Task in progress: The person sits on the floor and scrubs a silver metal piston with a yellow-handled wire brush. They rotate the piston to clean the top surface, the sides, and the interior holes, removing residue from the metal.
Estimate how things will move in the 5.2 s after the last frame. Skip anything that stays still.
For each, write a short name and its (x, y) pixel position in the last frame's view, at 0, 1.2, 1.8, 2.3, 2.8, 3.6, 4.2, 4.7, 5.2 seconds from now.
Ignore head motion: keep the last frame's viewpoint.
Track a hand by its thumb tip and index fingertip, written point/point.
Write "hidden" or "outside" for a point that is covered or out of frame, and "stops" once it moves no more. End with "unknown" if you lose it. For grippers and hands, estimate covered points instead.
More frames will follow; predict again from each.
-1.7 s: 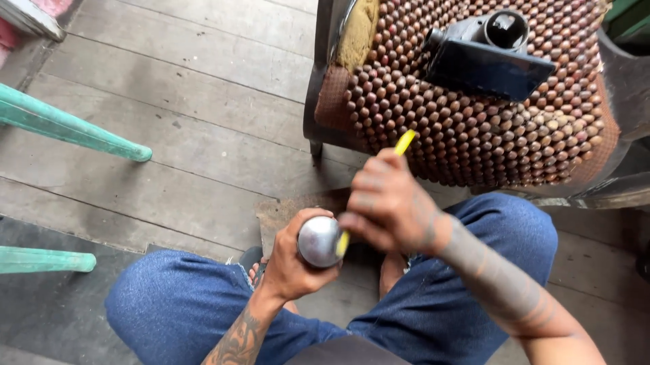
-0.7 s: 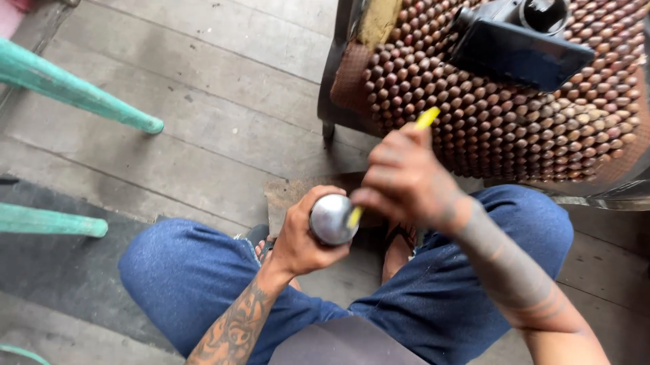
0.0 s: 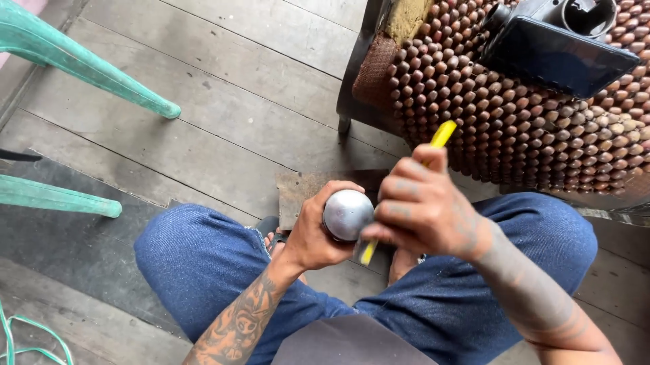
silver metal piston: (348, 215) (357, 221) (362, 225) (364, 222) (362, 227) (361, 222) (362, 227) (361, 226) (351, 220)
yellow-handled wire brush: (406, 193) (427, 158) (420, 170) (427, 159) (417, 168) (424, 157) (415, 166) (414, 169) (424, 159)
left hand: (363, 238)/(362, 190) (363, 242)/(368, 197) (360, 245)/(375, 201) (365, 237)/(373, 197) (365, 239)/(372, 199) (355, 239)/(369, 200) (356, 244)/(367, 205) (358, 244)/(373, 201) (359, 238)/(365, 191)
right hand: (361, 235)/(389, 223) (374, 185)/(404, 183) (368, 194)/(401, 197) (372, 179)/(404, 184) (365, 190)/(399, 193) (367, 190)/(398, 190) (363, 191)/(395, 190) (365, 197)/(394, 196) (374, 182)/(402, 183)

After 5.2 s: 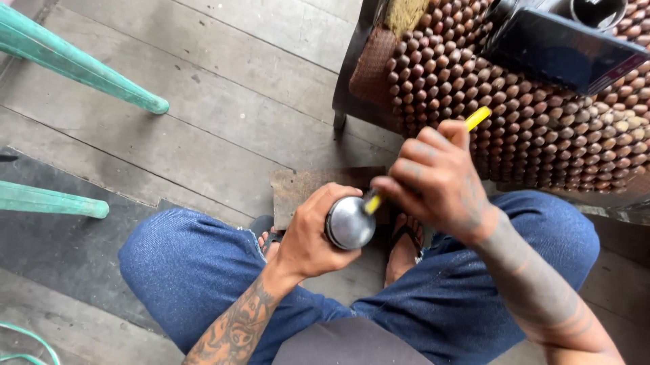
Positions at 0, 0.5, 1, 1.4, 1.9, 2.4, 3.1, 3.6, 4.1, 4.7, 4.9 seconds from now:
silver metal piston: (349, 223) (344, 216) (342, 217) (342, 218) (341, 215) stops
yellow-handled wire brush: (427, 160) (427, 164) (422, 171) (410, 192) (415, 185) (427, 172) (428, 165) (429, 164) (422, 169) (426, 165) (420, 170)
left hand: (357, 241)/(364, 193) (353, 239)/(354, 189) (351, 242)/(353, 189) (350, 242)/(355, 190) (350, 243)/(354, 189) (350, 239)/(352, 187) (348, 233)/(348, 185) (351, 235)/(350, 188) stops
right hand: (374, 185)/(403, 185) (373, 190)/(400, 188) (370, 201)/(399, 195) (361, 231)/(388, 221) (364, 220)/(393, 213) (370, 206)/(400, 202) (370, 189)/(403, 190) (373, 185)/(402, 186) (366, 194)/(399, 193) (372, 189)/(402, 188) (367, 193)/(399, 192)

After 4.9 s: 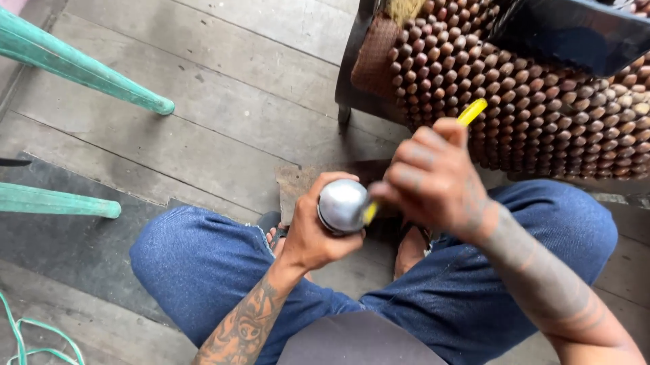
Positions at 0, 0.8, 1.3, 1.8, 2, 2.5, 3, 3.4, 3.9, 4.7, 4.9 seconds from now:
silver metal piston: (342, 206) (341, 206) (344, 208) (343, 210) (344, 210) (324, 213) (312, 207) stops
yellow-handled wire brush: (422, 162) (420, 168) (413, 178) (412, 180) (420, 174) (451, 146) (450, 156) (444, 158) (446, 161) (403, 136) (402, 133)
left hand: (359, 229)/(355, 182) (356, 233)/(353, 182) (366, 233)/(357, 184) (363, 234)/(355, 185) (368, 233)/(357, 185) (354, 234)/(338, 183) (345, 230)/(325, 177) stops
right hand: (368, 188)/(402, 186) (366, 200)/(401, 198) (361, 218)/(395, 210) (358, 220)/(395, 213) (365, 212)/(399, 205) (404, 159)/(421, 164) (407, 173)/(421, 172) (403, 180)/(413, 171) (412, 160)/(430, 161) (407, 142)/(406, 136) (402, 142)/(399, 110)

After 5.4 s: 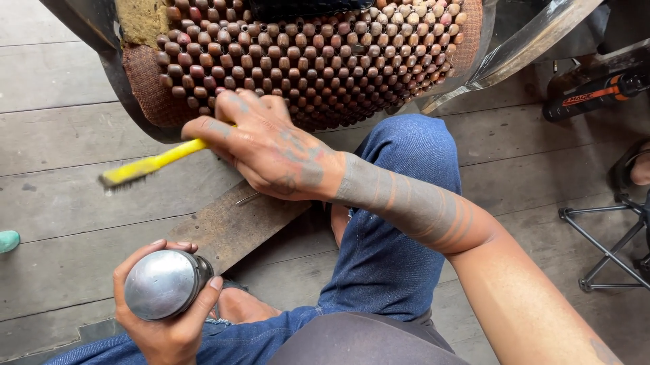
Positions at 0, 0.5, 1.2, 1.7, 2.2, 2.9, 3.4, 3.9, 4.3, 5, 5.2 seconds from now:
silver metal piston: (164, 284) (186, 268) (206, 267) (205, 261) (220, 263) (223, 266) (204, 267) (188, 274) (178, 272) (175, 278) (175, 280)
yellow-handled wire brush: (188, 149) (210, 151) (226, 176) (229, 181) (229, 188) (226, 198) (225, 191) (222, 195) (217, 195) (219, 204) (216, 216)
left hand: (219, 275)/(160, 245) (230, 267)/(179, 237) (232, 273)/(184, 239) (227, 267)/(186, 232) (234, 268)/(203, 233) (235, 277)/(211, 240) (227, 276)/(191, 241) (215, 283)/(178, 248) (211, 289)/(175, 248) (208, 291)/(173, 250) (208, 294)/(171, 251)
right hand: (210, 145)/(186, 137) (221, 144)/(162, 132) (211, 218)/(236, 184) (202, 227)/(237, 188) (200, 236)/(237, 198) (201, 248)/(239, 208) (199, 236)/(239, 201) (196, 242)/(236, 204) (196, 256)/(235, 215) (197, 248)/(233, 210) (195, 263)/(234, 220)

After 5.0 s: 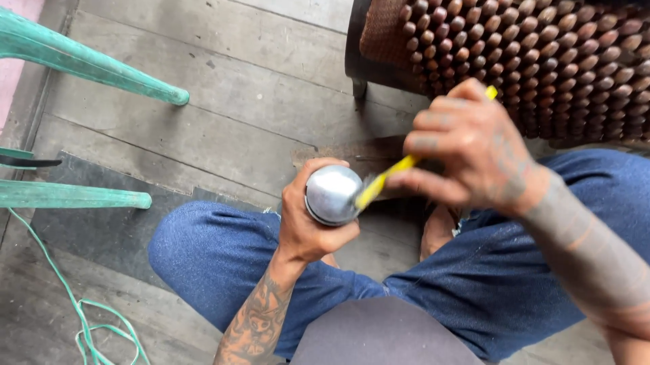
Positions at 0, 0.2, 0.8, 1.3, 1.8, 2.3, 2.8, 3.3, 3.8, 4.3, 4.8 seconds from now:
silver metal piston: (333, 195) (334, 196) (330, 197) (327, 198) (327, 200) (327, 199) (330, 198) (332, 197) (322, 196) (266, 197) (336, 202)
yellow-handled wire brush: (424, 152) (416, 161) (414, 164) (406, 175) (403, 178) (404, 178) (403, 177) (406, 172) (410, 159) (472, 95) (406, 220)
left hand: (351, 221)/(345, 171) (351, 223)/(344, 171) (350, 225)/(341, 172) (355, 222)/(339, 172) (361, 220)/(339, 174) (358, 221)/(338, 174) (350, 229)/(340, 174) (350, 228)/(344, 172) (344, 221)/(335, 172) (309, 203)/(265, 160) (353, 203)/(331, 165)
right hand: (386, 181)/(425, 165) (381, 192)/(424, 173) (378, 195)/(423, 176) (372, 208)/(411, 184) (372, 212)/(406, 186) (372, 210)/(408, 187) (370, 208)/(406, 188) (375, 204)/(407, 183) (379, 185)/(409, 170) (461, 94)/(469, 122) (376, 247)/(400, 236)

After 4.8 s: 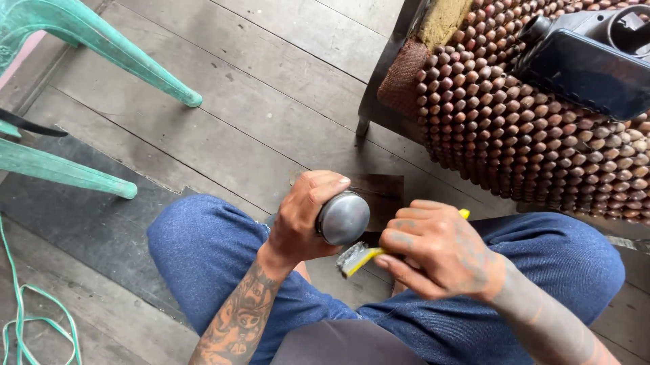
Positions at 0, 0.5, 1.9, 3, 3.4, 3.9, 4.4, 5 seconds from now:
silver metal piston: (342, 218) (356, 212) (354, 202) (356, 207) (356, 213) (348, 218) (360, 236) (359, 237)
yellow-handled wire brush: (404, 241) (470, 165) (462, 150) (426, 198) (439, 189) (438, 173) (424, 181) (419, 186)
left hand: (355, 222)/(345, 183) (357, 205)/(358, 181) (344, 202)/(362, 170) (376, 228)/(357, 190) (375, 232)/(359, 195) (365, 240)/(353, 201) (379, 276)/(367, 210) (355, 217)/(365, 218)
right hand: (376, 260)/(396, 256) (433, 174)/(435, 175) (427, 160)/(440, 159) (387, 219)/(401, 211) (398, 207)/(415, 199) (413, 180)/(424, 184) (392, 178)/(413, 192) (384, 192)/(405, 208)

